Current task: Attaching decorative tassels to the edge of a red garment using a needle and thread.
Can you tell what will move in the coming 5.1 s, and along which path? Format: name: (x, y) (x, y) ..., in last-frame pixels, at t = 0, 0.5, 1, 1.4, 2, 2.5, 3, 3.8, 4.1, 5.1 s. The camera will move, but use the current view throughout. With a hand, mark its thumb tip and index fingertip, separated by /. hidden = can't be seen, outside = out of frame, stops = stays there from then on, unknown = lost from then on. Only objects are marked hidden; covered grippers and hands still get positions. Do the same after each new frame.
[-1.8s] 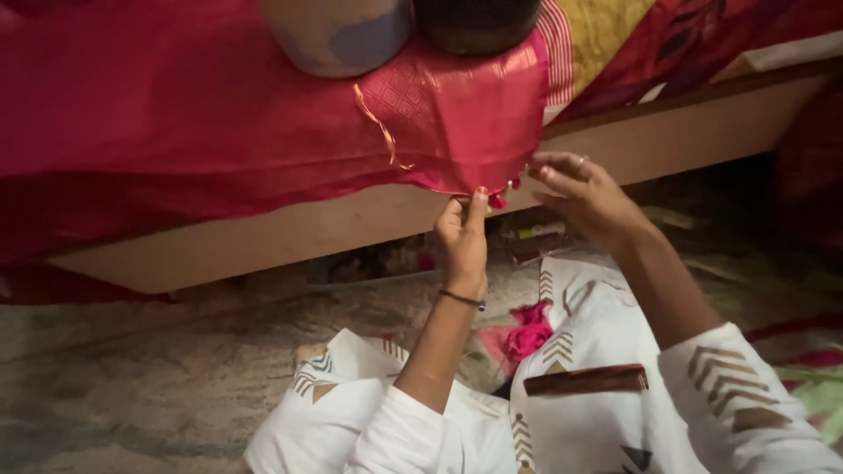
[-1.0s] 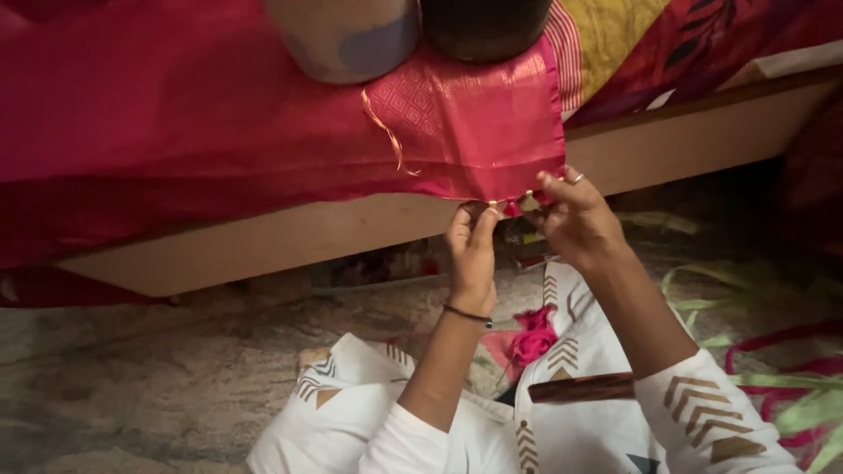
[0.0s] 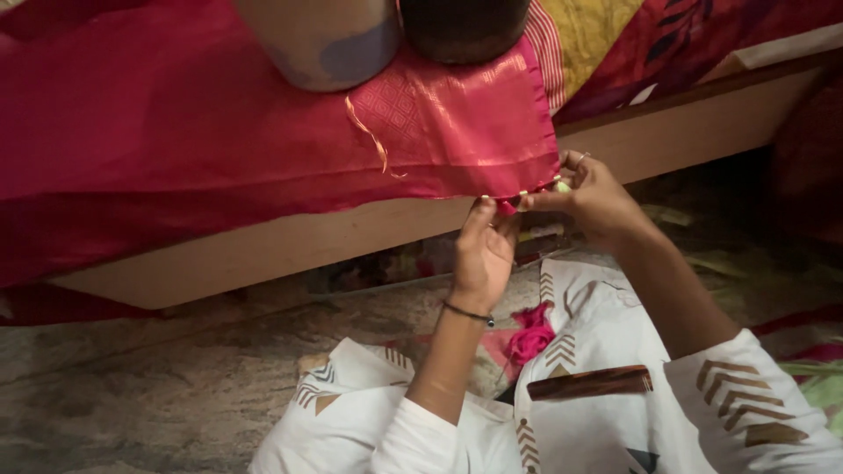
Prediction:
red silk garment with gold border: (270, 132) (267, 132) (300, 152) stops
pink thread bundle on a needle: (529, 336) (529, 336) (529, 336) (529, 336) (529, 336) (529, 336) (529, 336) (529, 336) (518, 329) (527, 421)
light green thread bundle on a needle: hidden hidden hidden hidden hidden hidden (447, 331) (374, 377) (341, 440) (368, 447)
left hand: (486, 205)/(498, 192) (444, 195)/(478, 196) (467, 237)/(470, 218) (415, 304)/(427, 297) (428, 369)/(434, 363) (466, 365)/(471, 364) (453, 362)/(456, 350) (353, 382)/(332, 368) (391, 407)/(388, 392) (498, 315)/(505, 300)
right hand: (530, 199)/(532, 168) (560, 163)/(558, 159) (614, 189)/(612, 178) (708, 287)/(707, 283) (635, 236)/(644, 237) (625, 229)/(638, 238) (465, 346)/(460, 333) (466, 323)/(468, 319) (531, 251)/(527, 249) (510, 320)/(503, 305)

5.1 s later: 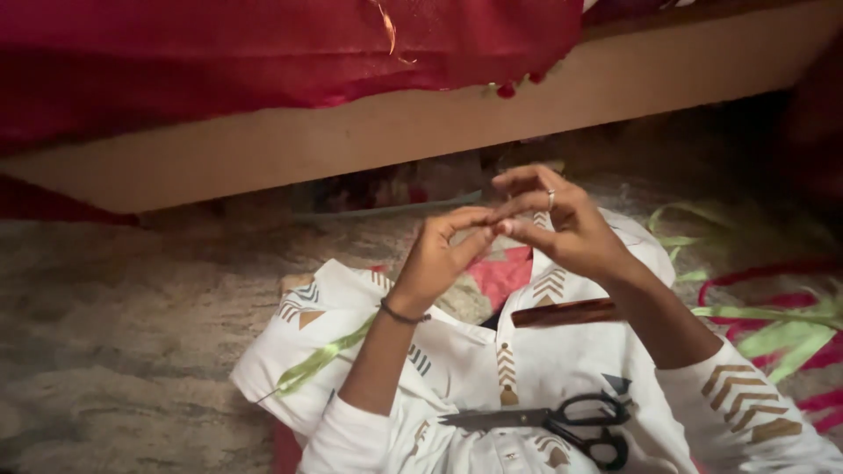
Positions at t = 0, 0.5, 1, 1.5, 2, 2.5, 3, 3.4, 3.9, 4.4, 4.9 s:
pink thread bundle on a needle: (524, 244) (586, 240) (670, 178) (646, 274) (625, 291) (614, 288) (601, 291) (591, 298) (609, 298) (586, 294) (593, 297)
brown comb: (569, 313) (567, 318) (755, 245) (652, 261) (687, 263) (640, 255) (630, 267) (653, 274) (674, 272) (656, 264) (664, 242)
left hand: (492, 232)/(501, 219) (536, 204)/(545, 195) (649, 136)/(662, 129) (566, 307)/(572, 308) (545, 319)/(549, 324) (542, 314)/(547, 312) (528, 314)/(537, 314) (527, 318)/(533, 317) (534, 321)/(542, 321) (522, 318)/(530, 319) (523, 316)/(530, 319)
right hand: (505, 235)/(498, 220) (589, 333)/(571, 312) (719, 276)/(721, 278) (639, 287)/(641, 285) (704, 251)/(698, 252) (634, 293)/(635, 282) (629, 287)/(627, 266) (668, 252)/(671, 254) (677, 271)/(679, 275) (642, 287)/(649, 275) (646, 273)/(657, 268)

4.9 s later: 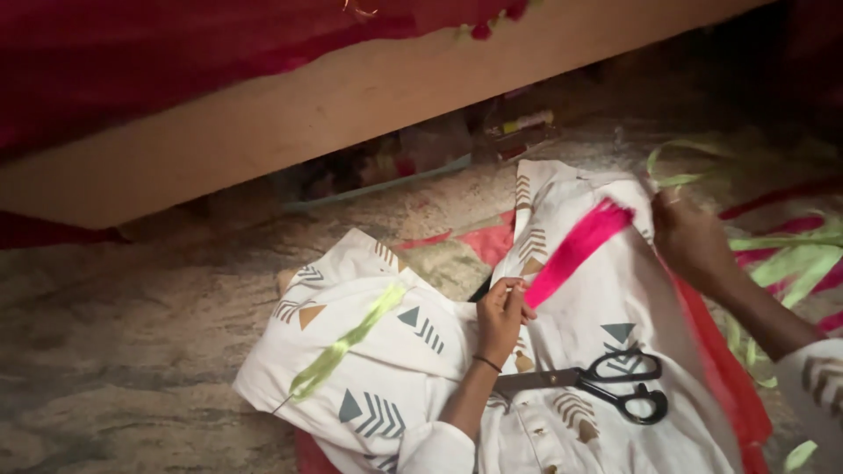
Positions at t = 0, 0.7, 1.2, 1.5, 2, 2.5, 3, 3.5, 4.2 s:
pink thread bundle on a needle: (578, 249) (575, 255) (577, 257) (574, 255) (569, 256) (577, 259) (593, 250) (690, 162) (594, 241)
brown comb: (655, 198) (561, 274) (631, 220) (631, 217) (596, 246) (650, 208) (774, 175) (787, 231) (613, 238)
left hand: (521, 289)/(529, 291) (517, 294)/(519, 279) (516, 288)/(521, 280) (517, 288)/(522, 279) (517, 291)/(522, 286) (516, 294)/(521, 290) (625, 188)/(635, 184) (708, 138)/(722, 124) (539, 283)/(544, 272)
right hand: (641, 231)/(651, 226) (606, 285)/(596, 268) (629, 251)/(630, 239) (636, 247)/(625, 234) (636, 243)/(648, 242) (649, 222)/(655, 215) (766, 203)/(750, 206) (778, 234)/(765, 230) (636, 258)/(628, 244)

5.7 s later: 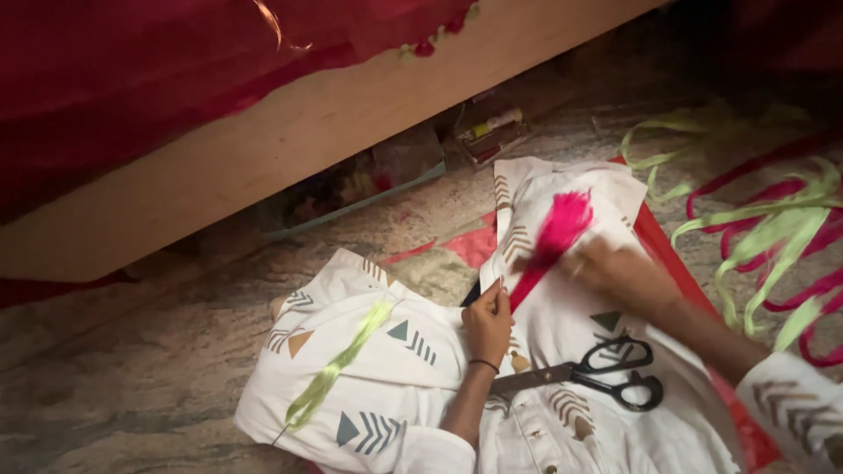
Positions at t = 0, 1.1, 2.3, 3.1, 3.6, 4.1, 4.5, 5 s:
red silk garment with gold border: (204, 63) (204, 63) (113, 60) (114, 56) (117, 53) (111, 50) (105, 48) (89, 44)
pink thread bundle on a needle: (553, 241) (549, 260) (425, 180) (424, 175) (429, 174) (421, 175) (396, 200) (391, 171)
brown comb: (560, 259) (470, 339) stops
left hand: (504, 289)/(503, 279) (497, 252)/(498, 254) (380, 120)/(383, 125) (381, 122)/(385, 121) (376, 118)/(381, 117) (375, 114)/(379, 112) (382, 115)/(384, 119) (354, 81)/(367, 87)
right hand: (588, 273)/(566, 258) (562, 279)/(563, 271) (410, 136)/(404, 119) (417, 137)/(409, 131) (409, 134)/(401, 120) (405, 134)/(396, 124) (406, 126)/(428, 96) (371, 132)/(369, 125)

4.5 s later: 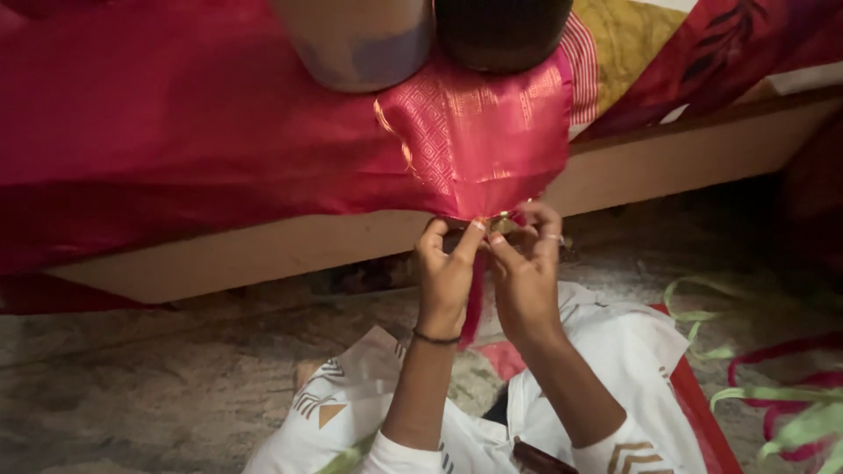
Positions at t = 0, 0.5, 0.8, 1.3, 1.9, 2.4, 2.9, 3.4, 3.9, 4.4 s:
red silk garment with gold border: (283, 138) (268, 126) (261, 129) (266, 127) (266, 128) (274, 121) (273, 127) (274, 132) (265, 132) (270, 123)
pink thread bundle on a needle: (474, 296) (472, 267) (466, 282) (498, 268) (496, 248) (497, 198) (515, 145) (535, 138) (502, 276) (489, 240)
left hand: (479, 221)/(478, 224) (456, 182)/(464, 187) (457, 192)/(461, 212) (494, 210)/(501, 199) (483, 204)/(499, 200) (483, 203)/(499, 198) (491, 210)/(506, 204) (498, 224)/(499, 202) (488, 222)/(469, 228) (482, 222)/(467, 235)
right hand: (498, 235)/(522, 213) (467, 234)/(464, 226) (477, 222)/(465, 221) (514, 189)/(510, 181) (502, 155)/(497, 159) (545, 47)/(542, 52) unknown

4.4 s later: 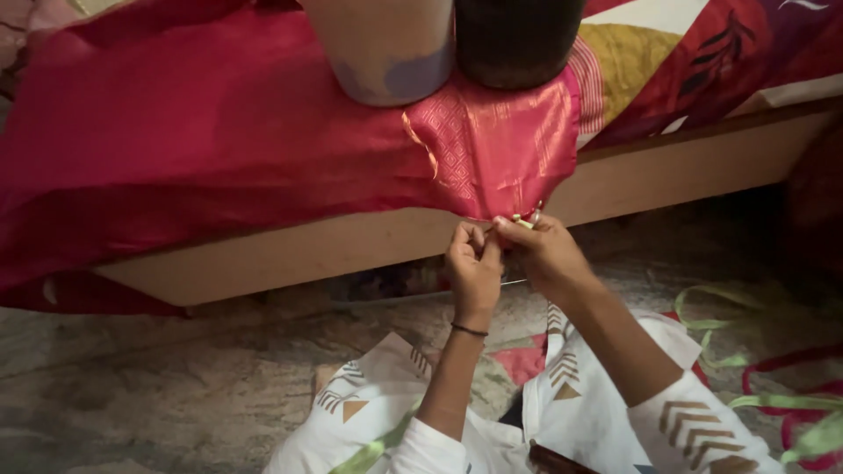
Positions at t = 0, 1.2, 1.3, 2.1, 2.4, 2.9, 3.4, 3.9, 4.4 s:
pink thread bundle on a needle: (503, 248) (484, 257) (487, 255) (488, 261) (496, 260) (492, 268) (500, 276) (500, 272) (493, 284)
brown comb: (566, 462) (566, 462) (566, 462) (562, 270) (564, 261) (562, 329) (559, 450) stops
left hand: (496, 230)/(481, 242) (484, 216)/(493, 215) (483, 216)/(492, 216) (482, 219)/(493, 220) (492, 224)/(497, 230) (498, 230)/(505, 236) (497, 248)/(502, 247) (501, 233)/(507, 236) (482, 248)/(480, 243)
right hand: (509, 215)/(500, 224) (566, 403)/(550, 399) (567, 328)/(540, 314) (561, 277)/(548, 257) (549, 246)/(532, 236) (556, 316)/(549, 313) (501, 226)/(493, 235) (504, 248)/(492, 240) (438, 213)/(437, 210)

